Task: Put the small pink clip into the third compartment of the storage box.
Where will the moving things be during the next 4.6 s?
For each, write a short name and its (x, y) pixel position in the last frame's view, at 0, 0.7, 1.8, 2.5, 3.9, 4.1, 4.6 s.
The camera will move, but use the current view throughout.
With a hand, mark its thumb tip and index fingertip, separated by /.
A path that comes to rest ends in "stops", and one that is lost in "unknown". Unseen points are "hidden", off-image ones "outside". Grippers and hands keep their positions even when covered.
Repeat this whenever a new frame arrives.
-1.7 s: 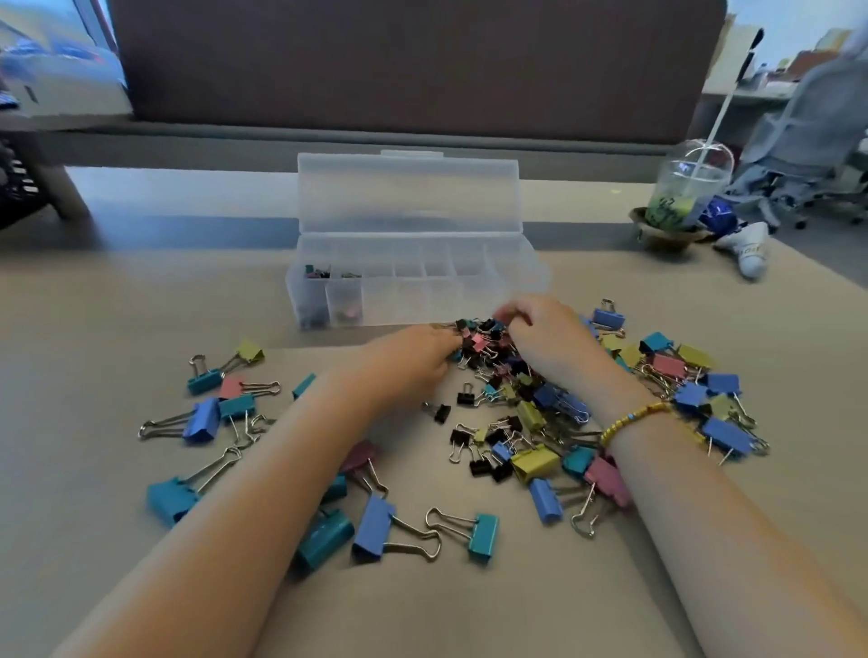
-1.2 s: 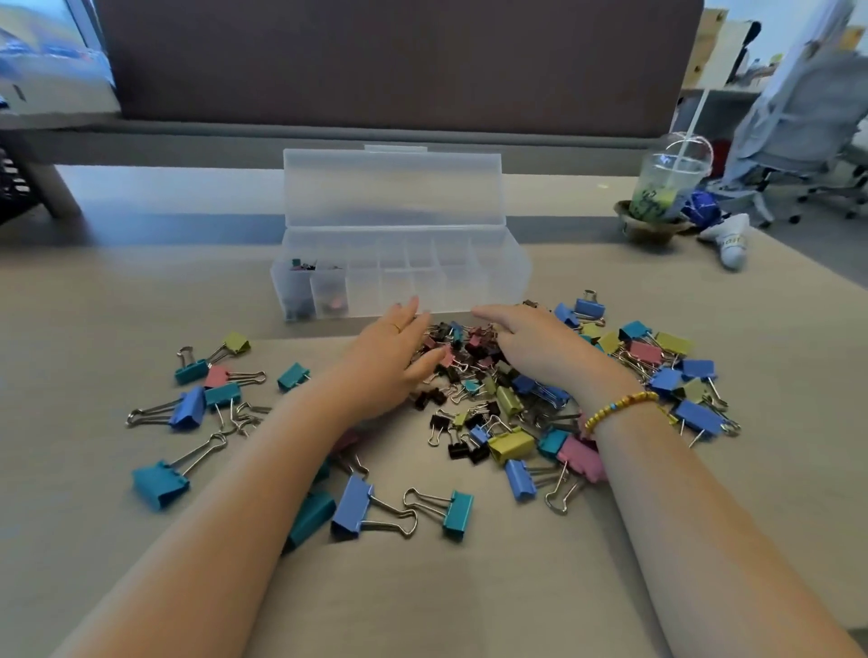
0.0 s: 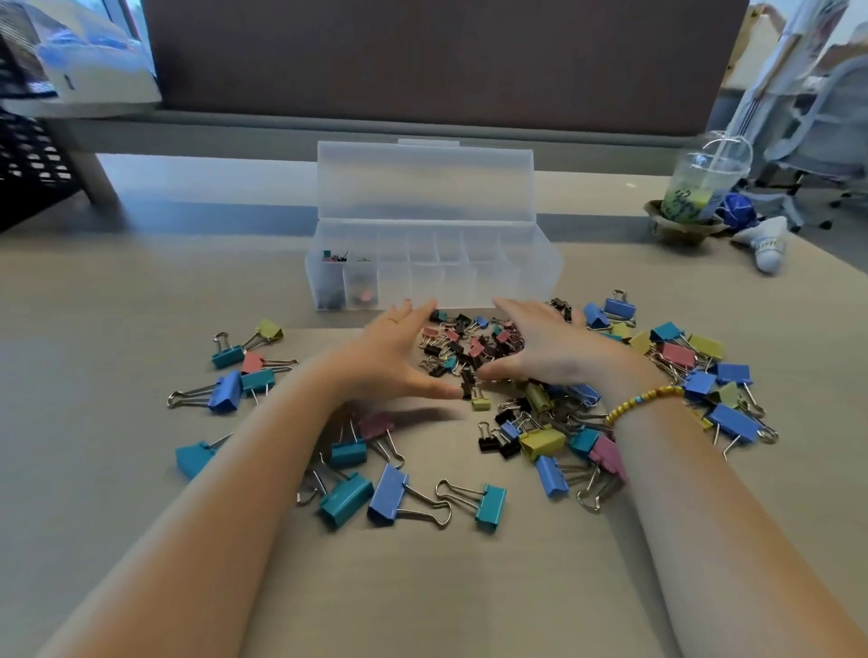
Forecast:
handful of small binder clips: (442, 347) (435, 341) (410, 345) (409, 345) (406, 295) (388, 308) hidden
handful of small black and pink binder clips: (486, 342) (467, 337) (449, 344) (443, 343) (506, 303) (516, 311) hidden
left hand: (464, 395)/(438, 293) (444, 381)/(448, 303) (419, 366)/(432, 308) (418, 348)/(415, 331) (407, 294)/(417, 289) (387, 263)/(400, 292) (429, 325)/(424, 309)
right hand: (469, 371)/(488, 294) (442, 366)/(447, 301) (428, 369)/(431, 306) (427, 354)/(427, 318) (503, 294)/(492, 285) (511, 277)/(493, 284) (489, 297)/(468, 306)

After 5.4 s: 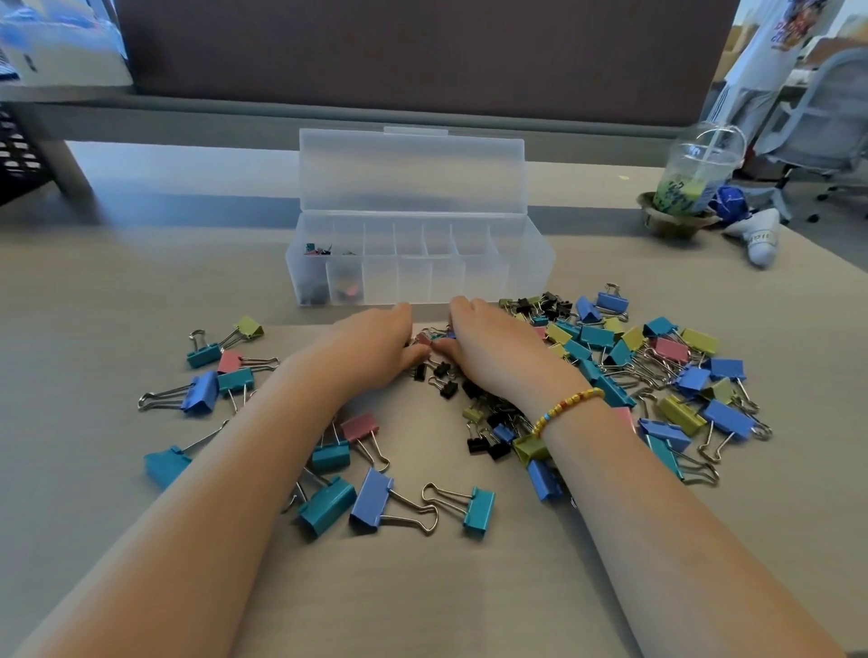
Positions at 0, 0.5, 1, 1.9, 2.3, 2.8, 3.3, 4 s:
handful of small binder clips: hidden hidden (388, 287) (400, 337) (406, 358) (347, 314) hidden hidden
small teal binder clip: hidden hidden hidden (399, 310) (399, 310) (399, 310) (399, 310) (414, 325)
left hand: (426, 345)/(402, 327) (416, 322)/(402, 324) (402, 278)/(417, 274) (419, 369)/(412, 361) (398, 358)/(384, 359) (361, 297)/(371, 293) (381, 282)/(402, 295) (412, 322)/(391, 307)
right hand: (426, 334)/(449, 315) (434, 324)/(452, 314) (496, 269)/(486, 287) (410, 332)/(391, 326) (425, 334)/(437, 330) (452, 296)/(452, 311) (504, 297)/(481, 284) (446, 320)/(456, 323)

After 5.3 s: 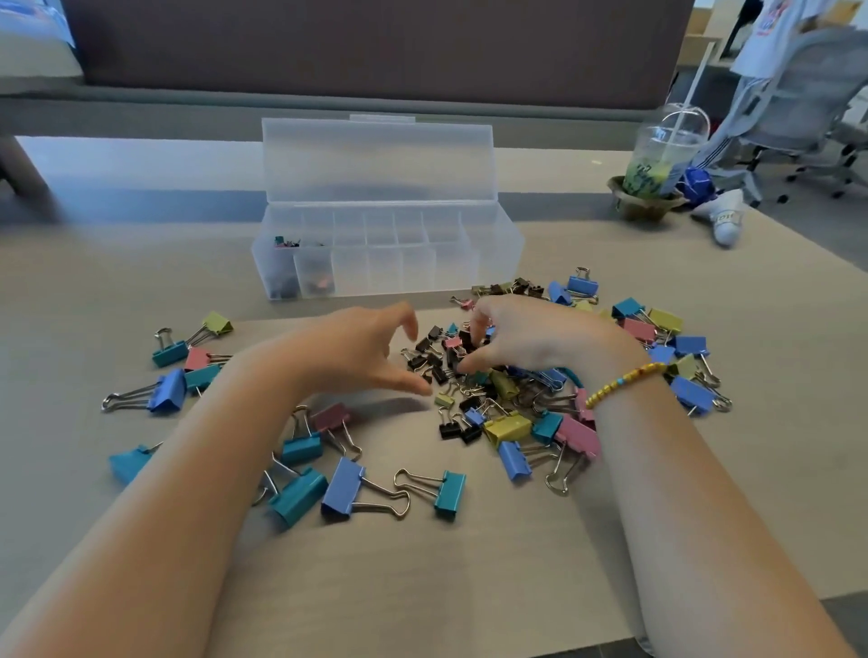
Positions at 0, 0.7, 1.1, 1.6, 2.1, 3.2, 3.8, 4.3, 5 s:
handful of small binder clips: hidden hidden hidden (338, 293) (359, 315) hidden (345, 300) hidden hidden
handful of small black and pink binder clips: hidden (439, 327) (430, 324) (486, 293) (474, 301) hidden (488, 292) hidden hidden
left hand: (435, 386)/(422, 336) (415, 356)/(385, 329) (403, 332)/(381, 329) (348, 264)/(345, 279) (376, 284)/(395, 277) (388, 334)/(376, 349) (364, 235)/(369, 282) (393, 326)/(386, 311) (368, 329)/(368, 329)
right hand: (451, 366)/(470, 344) (415, 348)/(432, 314) (422, 334)/(436, 316) (467, 272)/(468, 276) (452, 271)/(434, 263) (435, 294)/(442, 305) (478, 231)/(469, 262) (436, 316)/(402, 296) (437, 297)/(434, 303)

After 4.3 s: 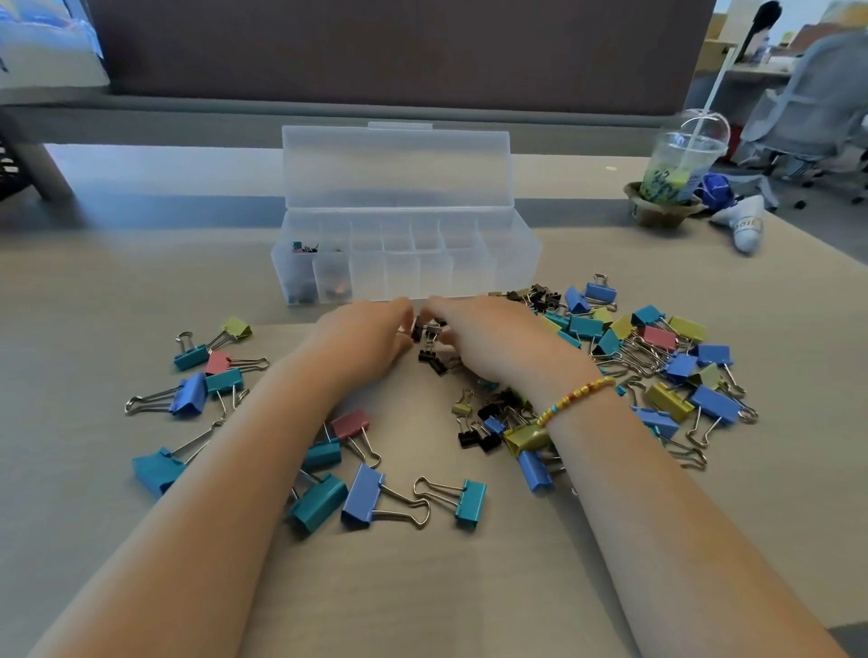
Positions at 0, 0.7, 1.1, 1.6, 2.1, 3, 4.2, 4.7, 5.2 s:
handful of small binder clips: hidden hidden (370, 301) hidden hidden hidden (400, 348) (404, 350) (412, 346)
handful of small black and pink binder clips: hidden hidden (510, 301) hidden hidden hidden (455, 350) (454, 351) (441, 321)
left hand: (411, 332)/(403, 317) (386, 334)/(386, 334) (386, 281)/(385, 278) (416, 305)/(425, 289) (417, 334)/(401, 330) (430, 325)/(434, 325) (415, 348)/(413, 332) (411, 349)/(392, 335) (394, 338)/(384, 337)
right hand: (454, 322)/(419, 302) (455, 303)/(452, 309) (493, 276)/(487, 276) (466, 295)/(450, 279) (457, 316)/(458, 309) (471, 311)/(461, 324) (434, 356)/(442, 346) (448, 353)/(439, 340) (449, 324)/(453, 324)

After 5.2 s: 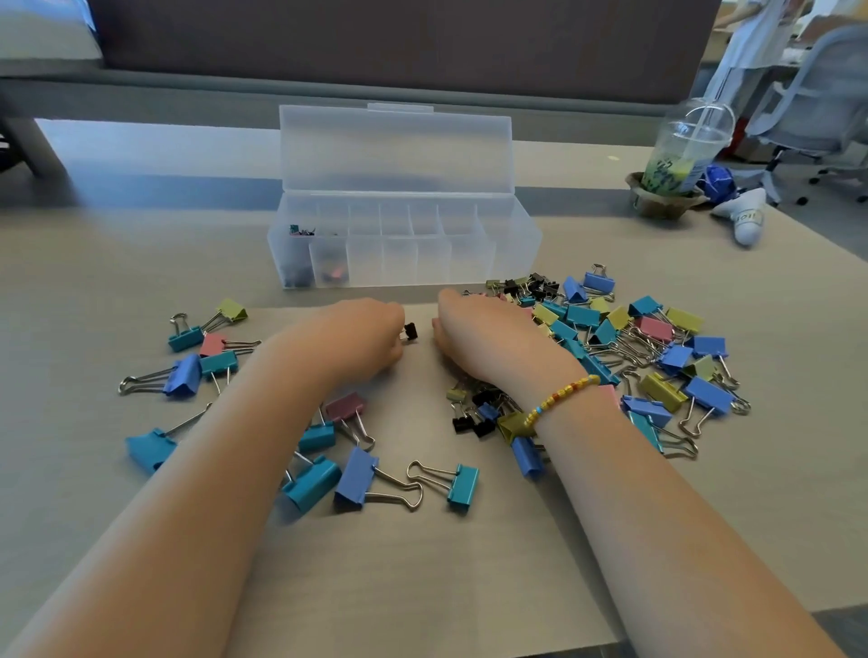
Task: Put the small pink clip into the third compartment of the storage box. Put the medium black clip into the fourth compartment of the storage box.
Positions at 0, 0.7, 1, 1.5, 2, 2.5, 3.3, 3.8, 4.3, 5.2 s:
handful of small binder clips: (408, 331) (292, 257) (261, 211) (274, 144) (298, 216) (311, 223) stops
handful of small black and pink binder clips: (438, 307) (415, 256) (379, 202) (355, 170) (355, 172) (319, 178) (343, 232) stops
left hand: (391, 324)/(381, 322) (311, 243)/(312, 235) (269, 169)/(265, 190) (260, 133)/(273, 127) (312, 152)/(314, 164) (282, 185)/(280, 201) (316, 204)/(327, 218) (351, 178)/(341, 208) (498, 388)/(499, 307) (458, 364)/(440, 268)
right hand: (446, 310)/(451, 311) (402, 209)/(408, 229) (368, 182)/(358, 173) (358, 158)/(342, 145) (365, 158)/(347, 151) (330, 147)/(310, 153) (348, 193)/(329, 207) (410, 169)/(383, 180) (499, 292)/(488, 293) (479, 333)/(477, 294)

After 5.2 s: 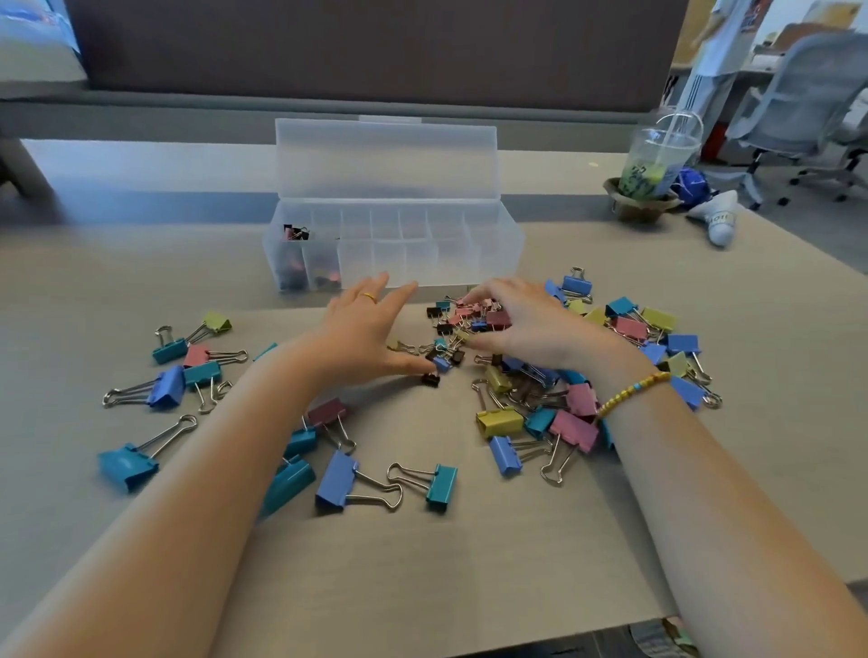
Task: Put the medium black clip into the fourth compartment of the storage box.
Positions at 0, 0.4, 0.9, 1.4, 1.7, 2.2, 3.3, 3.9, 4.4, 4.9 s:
pile of small colorful binder clips: (458, 330) (447, 327) (440, 323) (465, 316) (452, 320) (483, 312) (435, 322) (430, 317) (414, 318) (408, 319)
left hand: (439, 367)/(420, 274) (442, 347)/(440, 284) (440, 352)/(432, 283) (456, 319)/(474, 307) (432, 321)/(448, 290) (470, 316)/(497, 307) (415, 331)/(416, 281) (411, 335)/(420, 284) (394, 328)/(400, 279) (390, 320)/(392, 290)
right hand: (459, 337)/(458, 299) (461, 320)/(458, 324) (449, 313)/(459, 314) (498, 306)/(501, 313) (475, 300)/(460, 286) (484, 319)/(494, 312) (472, 299)/(455, 294) (411, 346)/(435, 270) (396, 339)/(414, 275) (396, 322)/(407, 287)

